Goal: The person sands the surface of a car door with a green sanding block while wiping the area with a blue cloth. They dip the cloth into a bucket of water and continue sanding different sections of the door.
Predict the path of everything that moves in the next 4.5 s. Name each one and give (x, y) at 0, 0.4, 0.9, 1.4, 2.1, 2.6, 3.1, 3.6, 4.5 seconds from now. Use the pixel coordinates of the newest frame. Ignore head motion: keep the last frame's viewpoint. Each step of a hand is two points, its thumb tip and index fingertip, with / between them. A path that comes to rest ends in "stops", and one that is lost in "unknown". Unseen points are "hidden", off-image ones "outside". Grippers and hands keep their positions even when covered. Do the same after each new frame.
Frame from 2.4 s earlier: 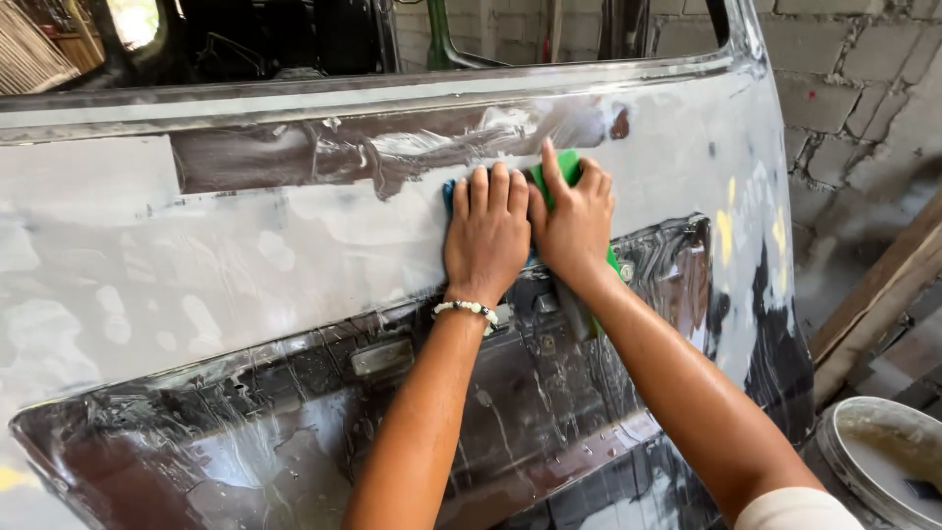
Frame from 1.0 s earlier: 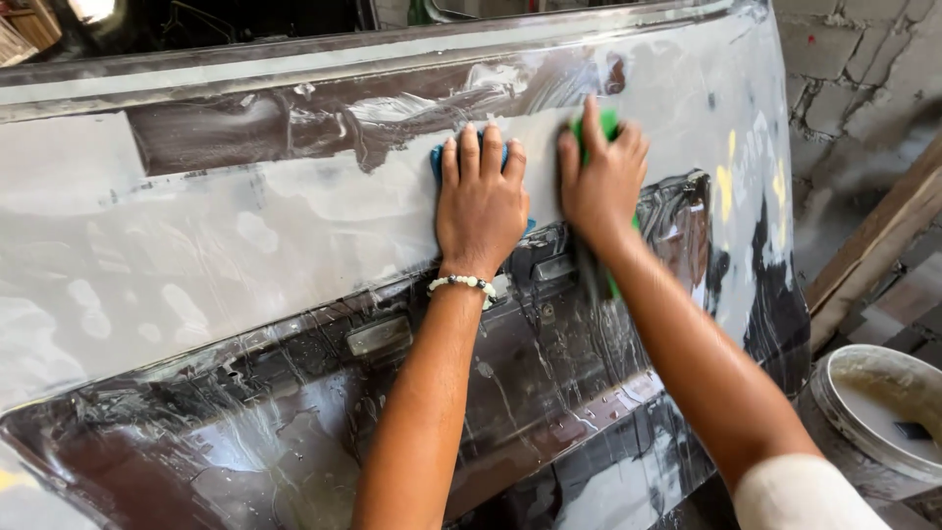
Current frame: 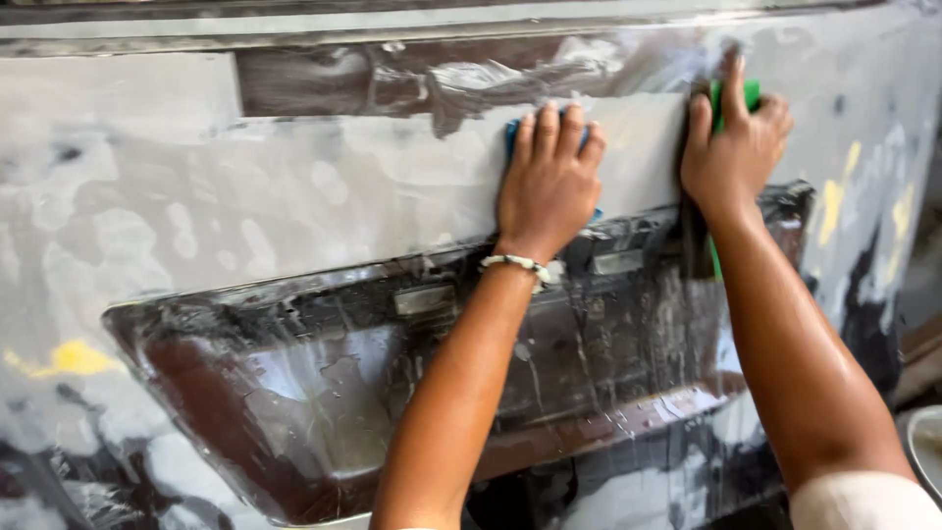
green sanding block with sandpaper: (721, 177) (732, 161) (720, 173) (634, 223) (597, 207) (592, 221) (569, 192) (560, 199) (541, 214)
blue cloth: (548, 162) (543, 159) (540, 158) (489, 147) (496, 132) (579, 73) (400, 159) (427, 144) (406, 123)
left hand: (592, 168)/(593, 125) (584, 167)/(588, 121) (580, 161)/(588, 99) (509, 166)/(523, 124) (532, 134)/(516, 104) (593, 76)/(606, 57) (412, 178)/(414, 143) (433, 158)/(433, 127) (430, 155)/(430, 115)
right hand: (690, 104)/(731, 59) (708, 87)/(755, 42) (691, 102)/(738, 62) (613, 158)/(643, 116) (583, 120)/(630, 77) (574, 151)/(617, 109) (547, 121)/(583, 83) unknown

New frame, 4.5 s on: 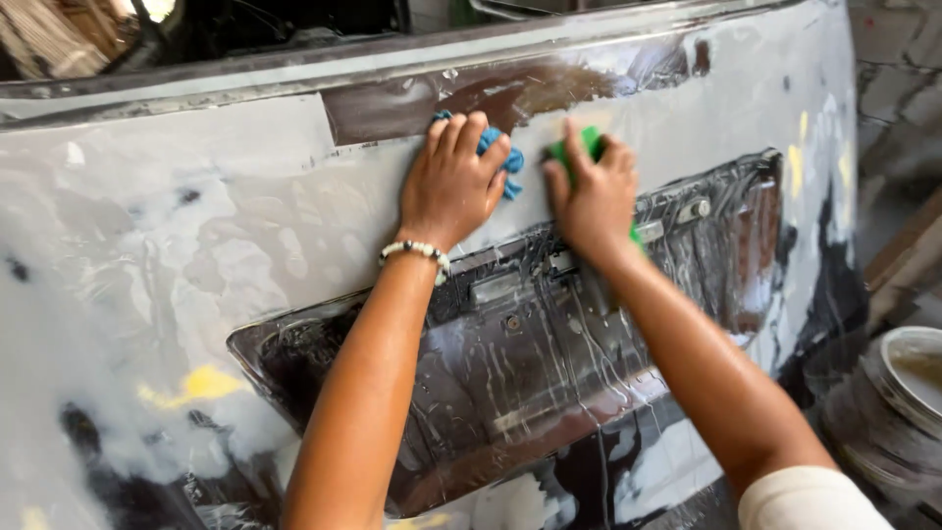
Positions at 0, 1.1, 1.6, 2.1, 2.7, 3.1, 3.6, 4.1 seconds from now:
green sanding block with sandpaper: (596, 213) (551, 230) (544, 202) (558, 167) (544, 200) (545, 184) (532, 177) (518, 212)
blue cloth: (483, 153) (451, 204) (440, 224) (439, 214) (438, 224) stops
left hand: (505, 177)/(505, 143) (475, 226)/(471, 190) (469, 255)/(466, 199) (467, 255)/(463, 200) (465, 255)/(454, 185) (465, 253)/(455, 187) (458, 249)/(446, 199) (455, 249)/(440, 209)
right hand: (559, 152)/(582, 105) (509, 155)/(536, 109) (496, 141)/(516, 94) (519, 103)/(547, 66) (501, 131)/(524, 84) (499, 128)/(522, 78) (478, 121)/(498, 70) (463, 140)/(478, 90)

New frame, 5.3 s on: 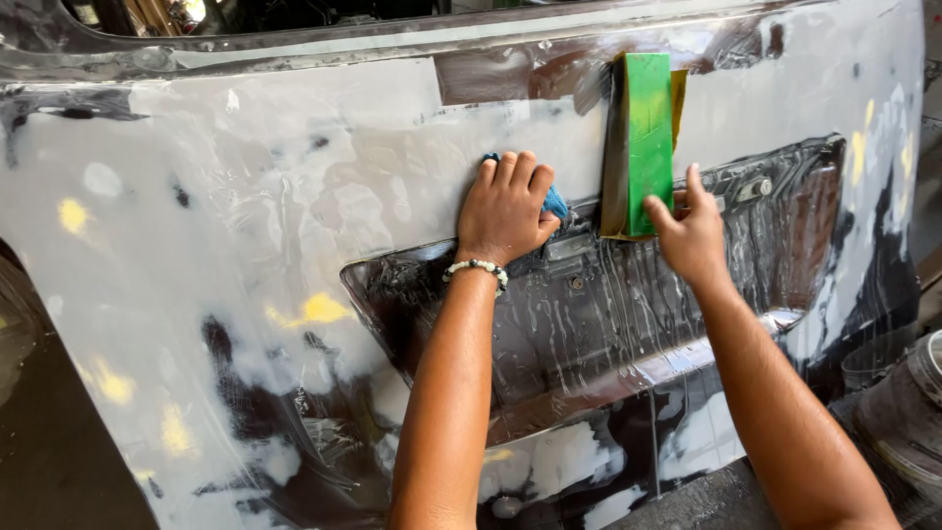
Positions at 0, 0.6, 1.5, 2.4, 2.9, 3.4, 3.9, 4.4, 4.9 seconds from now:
green sanding block with sandpaper: (645, 144) (631, 146) (627, 138) (624, 181) (639, 159) (643, 160) (645, 159) (646, 157) (641, 167)
right hand: (652, 201)/(697, 161) (610, 228)/(609, 161) (621, 202)/(597, 176) (587, 156)/(613, 109) (602, 131)/(621, 82) (619, 108)/(642, 67) (605, 134)/(653, 90) (605, 135)/(647, 86) (602, 137)/(630, 79)

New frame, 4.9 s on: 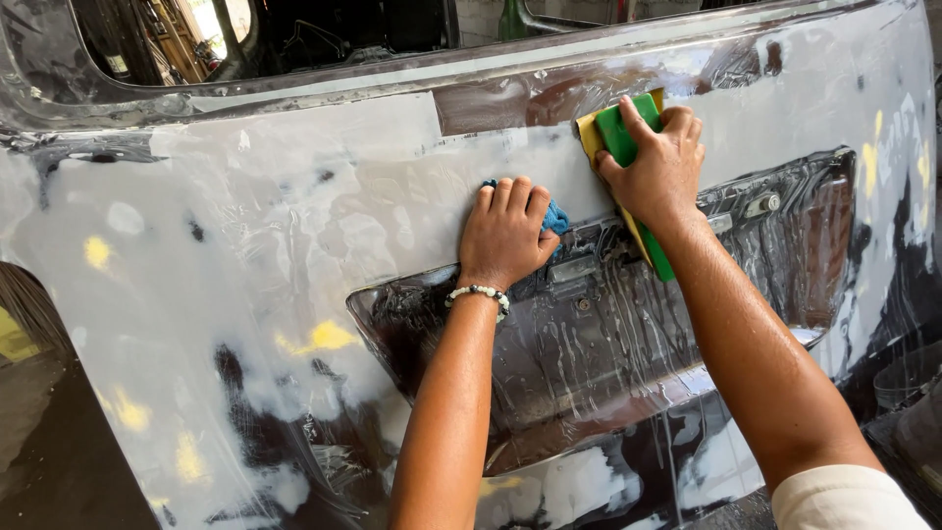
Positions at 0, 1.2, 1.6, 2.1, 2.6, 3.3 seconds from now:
green sanding block with sandpaper: (642, 184) (635, 189) (638, 202) (656, 157) (601, 204) (586, 166)
blue cloth: (531, 212) (531, 211) (532, 215) (532, 211) (521, 210) (426, 212)
left hand: (543, 226)/(534, 196) (545, 228)/(536, 196) (545, 230)/(536, 197) (546, 227)/(535, 196) (539, 220)/(534, 188) (444, 230)/(437, 196)
right hand: (602, 157)/(626, 100) (586, 182)/(598, 133) (593, 176)/(610, 131) (613, 129)/(632, 84) (581, 164)/(598, 118) (560, 130)/(581, 83)

